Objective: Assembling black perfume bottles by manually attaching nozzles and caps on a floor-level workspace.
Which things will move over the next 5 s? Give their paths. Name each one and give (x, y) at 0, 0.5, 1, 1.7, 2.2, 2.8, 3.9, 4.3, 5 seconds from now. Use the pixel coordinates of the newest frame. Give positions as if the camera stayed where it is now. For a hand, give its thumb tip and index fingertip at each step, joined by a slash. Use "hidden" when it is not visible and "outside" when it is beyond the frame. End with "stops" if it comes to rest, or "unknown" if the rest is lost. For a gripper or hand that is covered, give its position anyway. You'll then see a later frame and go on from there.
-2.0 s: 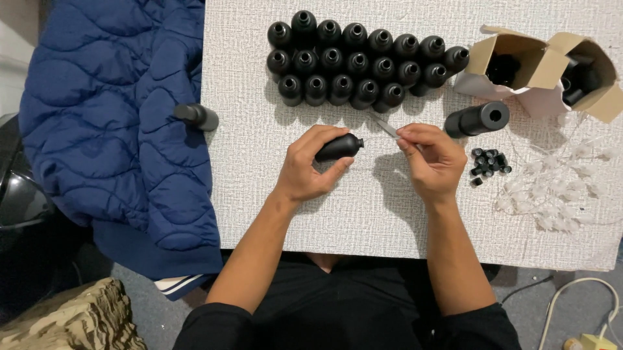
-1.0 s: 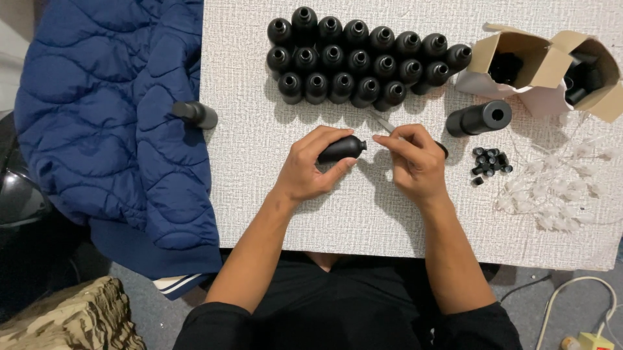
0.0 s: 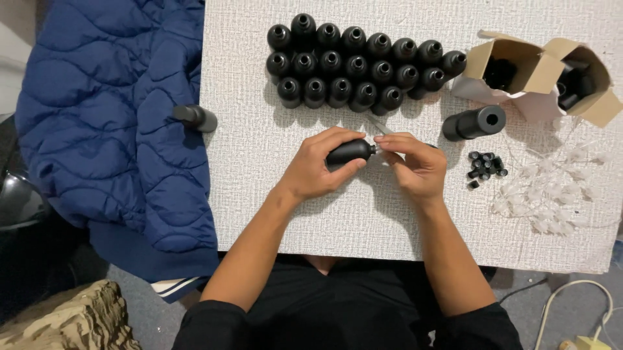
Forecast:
black perfume bottle: (348, 153) (344, 147) (341, 151) (340, 159) (340, 158) (340, 160) (335, 154) (335, 154) (330, 153)
clear plastic spray pump: (375, 149) (373, 146) (367, 149) (364, 154) (365, 154) (364, 154) (356, 150) stops
black bottle collar ring: hidden hidden hidden hidden hidden hidden hidden (504, 72) (375, 142)
right hand: (377, 152)/(380, 149) (375, 153)/(379, 149) (367, 155)/(372, 153) (357, 161)/(366, 156) (369, 155)/(367, 152) (364, 156)/(369, 149) (502, 57)/(510, 60) (519, 72)/(529, 76) (382, 143)/(381, 134)

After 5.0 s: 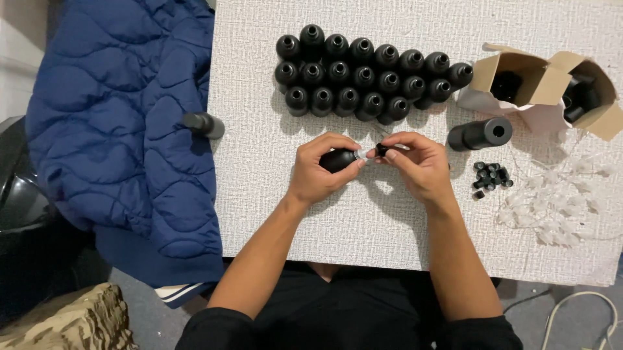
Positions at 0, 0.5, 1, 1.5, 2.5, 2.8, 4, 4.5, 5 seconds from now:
black bottle collar ring: (381, 150) (374, 155) (368, 155) (368, 155) (365, 162) (364, 162) (368, 157) stops
left hand: (363, 161)/(359, 150) (363, 164)/(361, 155) (364, 165)/(360, 154) (365, 165)/(358, 154) (368, 178)/(358, 158) (369, 182)/(358, 160) (369, 171)/(362, 149) stops
right hand: (388, 151)/(386, 142) (381, 150)/(378, 148) (372, 161)/(373, 145) (370, 164)/(372, 153) (365, 167)/(369, 164) (362, 169)/(367, 166) (370, 161)/(372, 149) (367, 159)/(370, 147) (363, 158)/(372, 143)

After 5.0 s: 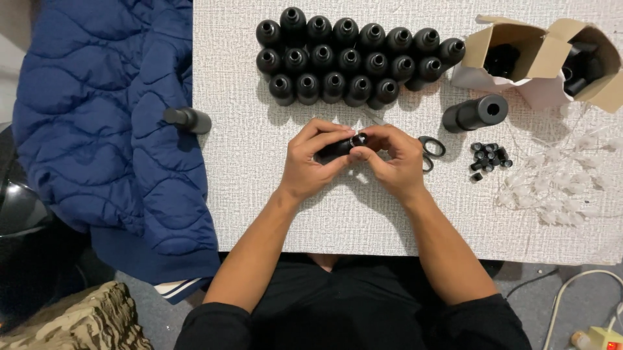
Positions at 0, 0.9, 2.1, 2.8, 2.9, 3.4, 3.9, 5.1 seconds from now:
black perfume bottle: (333, 151) (329, 130) (340, 135) (338, 161) (337, 161) (327, 171) stops
clear plastic spray pump: (359, 139) (338, 126) (351, 131) hidden hidden hidden hidden hidden
black bottle collar ring: (358, 141) (338, 127) (350, 132) (370, 155) (369, 157) (356, 174) (349, 170) (348, 172)
black cylindrical pressing tool: (475, 114) (475, 114) (475, 114) (414, 145) (411, 148) (392, 172) (385, 173) (381, 174)
left hand: (360, 156)/(355, 132) (346, 137)/(343, 115) (346, 147)/(354, 123) (363, 179)/(359, 148) (363, 179)/(358, 148) (336, 168)/(348, 162) (322, 161)/(344, 156) (327, 167)/(337, 162)
right hand: (352, 147)/(361, 131) (496, 153)/(507, 139) (474, 136)/(523, 102) (423, 145)/(431, 119) (416, 147)/(423, 121) (387, 181)/(386, 157) (382, 175)/(365, 161) (378, 173)/(363, 165)

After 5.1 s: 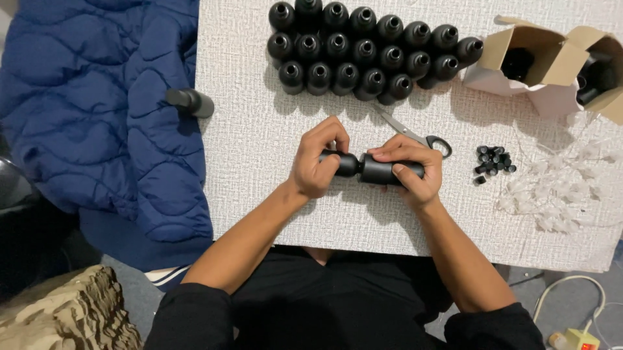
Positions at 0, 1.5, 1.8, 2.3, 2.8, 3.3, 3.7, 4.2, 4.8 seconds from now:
black perfume bottle: (337, 163) (344, 131) (343, 131) (340, 140) (339, 142) (339, 146) (339, 146) (337, 142) (343, 144)
black bottle collar ring: (360, 166) (356, 125) (356, 124) (360, 130) (364, 134) (364, 136) (366, 136) (359, 132) (355, 128)
black cylindrical pressing tool: (392, 170) (495, 111) stops
small black spray nozzle cap: hidden hidden (503, 150) (387, 123) (373, 132) (373, 132) (373, 132) (366, 127) (359, 121)
left hand: (338, 160)/(349, 155) (357, 145)/(354, 118) (357, 143)/(356, 116) (353, 144)/(361, 123) (349, 135)/(361, 128) (347, 133)/(361, 130) (352, 136)/(362, 131) (349, 131)/(359, 118) (344, 127)/(362, 111)
right hand: (391, 168)/(375, 159) (485, 162)/(499, 146) (498, 152)/(508, 142) (389, 126)/(388, 113) (372, 135)/(381, 134) (377, 134)/(383, 135) (372, 136)/(380, 129) (351, 149)/(369, 124) (327, 167)/(363, 113)

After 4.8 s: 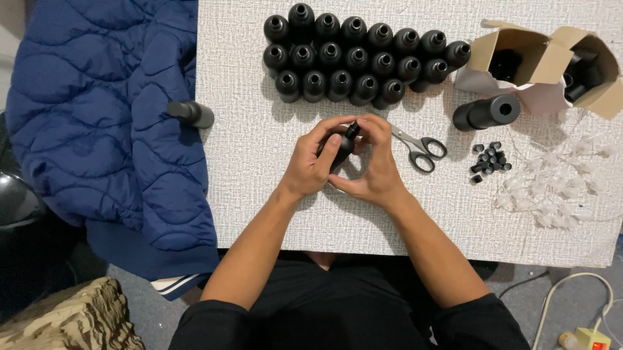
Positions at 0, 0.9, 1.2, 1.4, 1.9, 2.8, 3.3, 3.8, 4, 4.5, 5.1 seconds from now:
left hand: (339, 133)/(356, 117) (350, 143)/(357, 125) (352, 145)/(359, 129) (350, 145)/(359, 131) (350, 141)/(362, 128) (349, 141)/(358, 123) (348, 142)/(352, 126) (350, 143)/(355, 129) (350, 141)/(355, 129) (345, 138)/(357, 135) (342, 142)/(354, 138)
right hand: (324, 172)/(358, 119) (319, 172)/(350, 119) (322, 173)/(350, 121) (323, 171)/(351, 120) (323, 170)/(351, 120) (321, 172)/(349, 121) (320, 170)/(347, 121) (322, 172)/(347, 122) (322, 172)/(346, 122) stops

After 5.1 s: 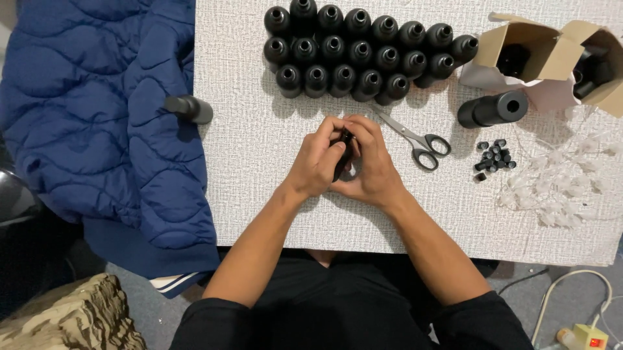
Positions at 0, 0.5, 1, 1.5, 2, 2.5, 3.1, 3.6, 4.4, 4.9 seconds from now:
black perfume bottle: (341, 157) (339, 155) (338, 155) (338, 155) (341, 151) (356, 147) (377, 154) (391, 157) (401, 158) (402, 158)
black bottle collar ring: (347, 137) (345, 137) (344, 137) (343, 137) (352, 132) (369, 125) (388, 131) (402, 135) (414, 140) (415, 140)
small black spray nozzle cap: (348, 132) (346, 133) (345, 133) (344, 133) (355, 126) (373, 116) (392, 124) (407, 128) (419, 134) (419, 134)
left hand: (344, 140)/(356, 136) (344, 144)/(356, 141) (344, 142)/(356, 143) (343, 143)/(356, 142) (355, 146)/(342, 127) (361, 149)/(354, 125) (331, 126)/(333, 141) (334, 126)/(340, 138) (341, 128)/(343, 139) (342, 128)/(344, 139)
right hand: (318, 173)/(344, 123) (318, 174)/(345, 126) (317, 174)/(343, 128) (317, 175)/(342, 127) (322, 166)/(357, 114) (332, 170)/(377, 106) (372, 150)/(386, 122) (425, 118)/(379, 147) (430, 121)/(398, 161) (433, 120)/(400, 162)

